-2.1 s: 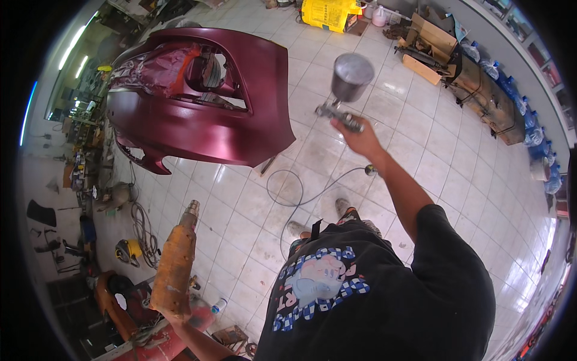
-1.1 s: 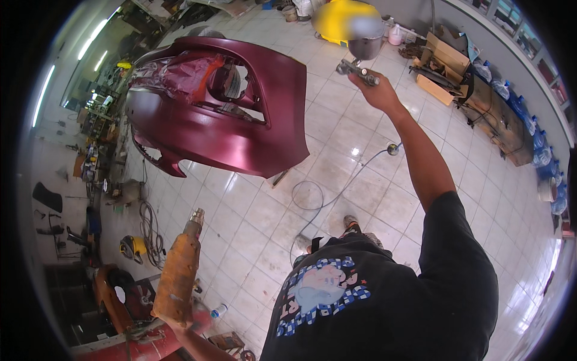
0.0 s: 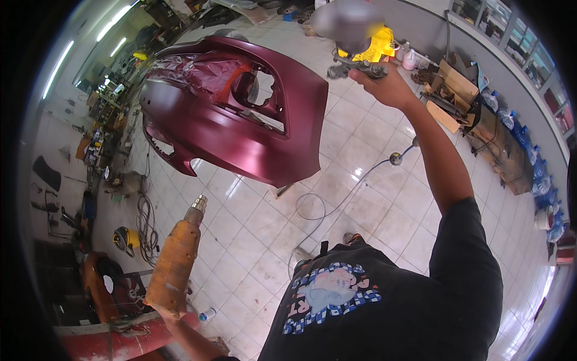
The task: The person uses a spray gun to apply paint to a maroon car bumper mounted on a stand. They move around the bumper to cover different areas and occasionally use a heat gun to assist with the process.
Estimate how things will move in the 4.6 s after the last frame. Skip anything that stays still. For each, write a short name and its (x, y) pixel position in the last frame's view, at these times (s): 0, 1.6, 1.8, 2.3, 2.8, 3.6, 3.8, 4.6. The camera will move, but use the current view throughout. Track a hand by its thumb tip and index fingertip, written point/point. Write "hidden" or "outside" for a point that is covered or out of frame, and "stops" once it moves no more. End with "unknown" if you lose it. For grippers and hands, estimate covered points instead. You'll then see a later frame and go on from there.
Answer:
metal spray gun with paint cup: (355, 52) (329, 31) (359, 74) (302, 169) (239, 160) (123, 186) (127, 197) (125, 276)
orange heat gun: (176, 260) (170, 255) (160, 240) (134, 200) (115, 175) (112, 173) (116, 186) (112, 244)
blue air hose with round filter: (396, 159) (355, 148) (358, 197) (248, 259) (196, 230) (129, 248) (129, 265) (169, 292)
left hand: (178, 292)/(155, 277) (167, 292)/(157, 277) (154, 272)/(147, 259) (127, 223)/(125, 214) (117, 193)/(116, 186) (116, 194)/(125, 180) (120, 211)/(128, 194) (119, 271)/(122, 258)
right hand: (347, 73)/(358, 74) (315, 52)/(318, 35) (339, 98)/(348, 80) (280, 170)/(302, 162) (225, 159)/(244, 156) (122, 205)/(120, 191) (125, 217)/(125, 206) (167, 296)/(177, 286)

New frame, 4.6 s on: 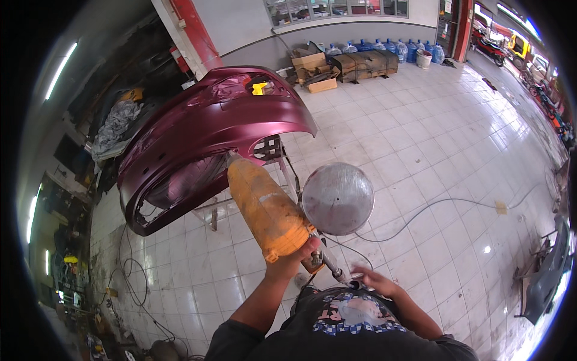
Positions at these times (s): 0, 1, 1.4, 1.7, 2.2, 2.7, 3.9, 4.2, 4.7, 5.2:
metal spray gun with paint cup: (332, 213) (328, 183) (360, 172) (331, 181) (318, 201) (355, 190) (388, 140) (378, 133) (352, 138) (343, 138)
orange heat gun: (266, 209) (280, 192) (297, 157) (271, 174) (268, 214) (248, 226) (323, 197) (324, 207) (326, 201) (324, 199)
blue air hose with round filter: (355, 283) (510, 288) (433, 360) (444, 302) (448, 307) (416, 351) (462, 198) (430, 160) (373, 180) (375, 172)
left hand: (314, 239)/(298, 217) (321, 203)/(304, 189) (336, 190)/(303, 163) (308, 199)/(266, 185) (285, 242)/(277, 219) (262, 250)/(258, 245) (327, 202)/(323, 202) (323, 208)/(318, 208) stops
right hand: (362, 282)/(352, 267) (495, 300)/(503, 292) (392, 329)/(396, 327) (367, 257)/(366, 247) (319, 242)/(317, 215) (343, 225)/(349, 198) (381, 154)/(384, 147) (373, 147)/(374, 137) (349, 147)/(348, 142) (340, 147)/(338, 141)

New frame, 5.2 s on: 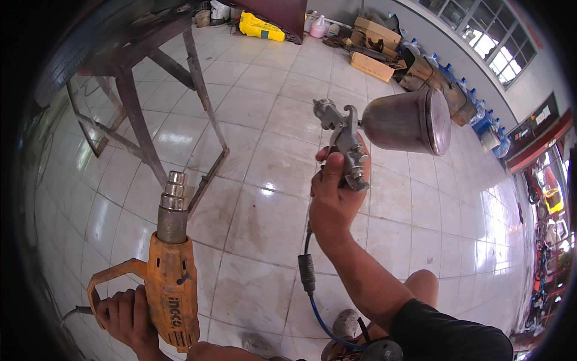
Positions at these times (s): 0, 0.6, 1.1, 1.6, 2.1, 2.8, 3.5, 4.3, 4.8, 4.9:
metal spray gun with paint cup: (370, 130) (356, 116) (381, 150) (382, 103) (392, 112) (453, 28) (366, 5) outside outside outside
orange heat gun: (171, 275) (161, 271) (160, 268) (158, 284) (130, 314) hidden hidden hidden hidden hidden
blue air hose with round filter: (382, 351) (364, 346) outside (405, 349) (431, 314) hidden (473, 30) outside outside outside
left hand: (142, 294)/(136, 289) (137, 289)/(131, 282) (137, 290)/(129, 282) (136, 309)/(126, 298) (120, 331)/(107, 324) unknown
right hand: (334, 153)/(346, 131) (314, 133)/(336, 119) (327, 237)/(326, 156) (362, 119)/(349, 131) (380, 131)/(376, 121) (473, 49)/(466, 56) (387, 14)/(378, 14) outside outside outside

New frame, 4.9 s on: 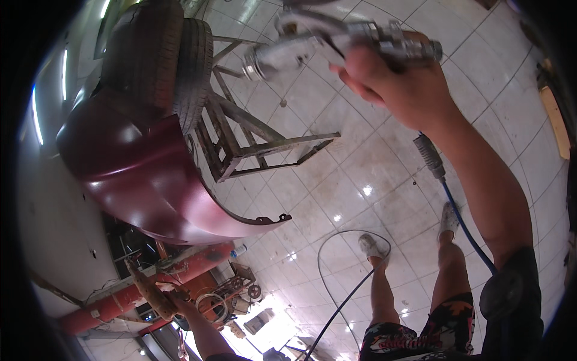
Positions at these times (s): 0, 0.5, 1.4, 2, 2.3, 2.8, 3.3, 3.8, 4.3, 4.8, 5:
metal spray gun with paint cup: (320, 38) (303, 101) (303, 199) hidden outside outside (89, 335) outside (149, 336) (84, 254) (79, 240)
orange heat gun: (153, 294) (153, 302) (161, 314) (191, 291) (195, 292) (172, 286) (166, 256) (150, 246) (134, 208) (114, 183) (112, 170)
blue air hose with round filter: (501, 294) (506, 308) (484, 319) hidden outside outside outside outside (191, 346) (139, 300) (127, 280)
left hand: (165, 291)/(162, 291) (165, 299)/(162, 298) (178, 313)/(169, 313) (199, 304)/(194, 299) (197, 303)/(188, 298) (174, 300)/(166, 287) (172, 271)/(162, 268) (142, 249)/(141, 240) (137, 215)/(128, 213) (118, 192)/(112, 188) (117, 178)/(111, 175)
right hand: (320, 74)/(335, 72) (350, 176)/(343, 139) (341, 230)/(345, 202) (467, 351)/(504, 306) outside outside (131, 332)/(139, 318) (162, 347)/(175, 345) (153, 320)/(162, 320) (97, 248)/(97, 251) (87, 236)/(95, 234)

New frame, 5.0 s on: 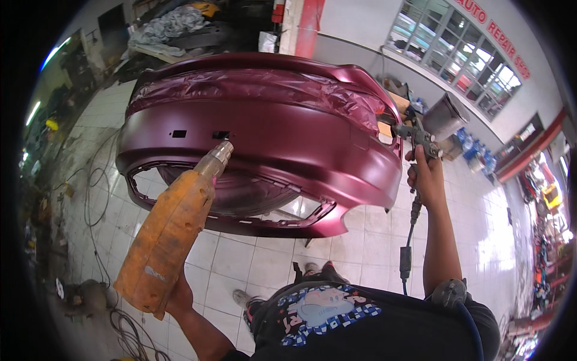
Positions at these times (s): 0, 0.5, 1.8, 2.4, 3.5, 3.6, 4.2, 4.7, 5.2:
metal spray gun with paint cup: (427, 131) (367, 85) (187, 59) (114, 75) (356, 70) (365, 73) (397, 66) (206, 24) (121, 64)
orange heat gun: (170, 233) (117, 212) (109, 206) (97, 211) (104, 177) (105, 177) (104, 178) (84, 192) (74, 200)
blue air hose with round filter: (449, 295) outside (147, 353) (75, 299) outside outside outside outside (72, 299)
left hand: (177, 259)/(149, 254) (121, 239)/(99, 231) (110, 229)/(97, 218) (99, 229)/(89, 223) (90, 208)/(98, 195) (90, 209)/(99, 195) (90, 211)/(100, 198) (80, 217)/(83, 207) (74, 219)/(75, 212)
right hand: (418, 145)/(410, 156) (359, 99)/(352, 113) (185, 67)/(189, 75) (114, 84)/(120, 89) (346, 78)/(347, 92) (355, 81)/(356, 94) (379, 71)/(383, 81) (203, 38)/(213, 46) (121, 79)/(127, 82)

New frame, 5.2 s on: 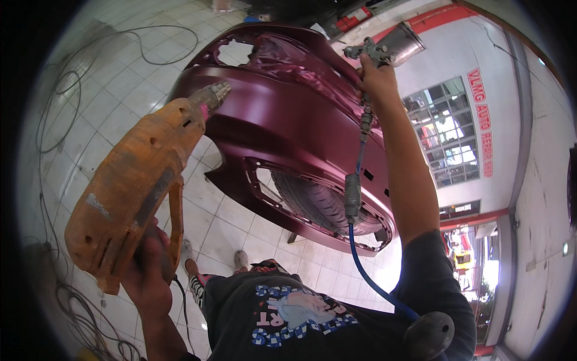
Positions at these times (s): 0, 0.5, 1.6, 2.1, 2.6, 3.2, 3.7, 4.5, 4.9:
metal spray gun with paint cup: (384, 51) outside (463, 173) (454, 199) (453, 205) (418, 302) (376, 329) (377, 339) (372, 338)
orange heat gun: (140, 180) (111, 206) (343, 207) (378, 235) (374, 242) (340, 244) (366, 270) hidden hidden
blue air hose with round filter: (429, 335) (440, 300) (415, 329) (408, 317) (404, 307) outside outside outside outside
left hand: (148, 240)/(142, 216) (131, 255)/(120, 235) (342, 266)/(321, 235) (380, 281)/(362, 262) (370, 279)/(362, 265) (336, 271)/(319, 261) (353, 296)/(347, 284) (405, 298)/(397, 288) (401, 291)/(392, 280)
right hand: (359, 54)/(360, 66) (276, 9)/(278, 18) (453, 172)/(451, 175) (447, 196)/(447, 198) (446, 206)/(442, 207) (408, 307)/(406, 305) (366, 335)/(367, 331) (368, 350)/(370, 342) (365, 349)/(366, 341)

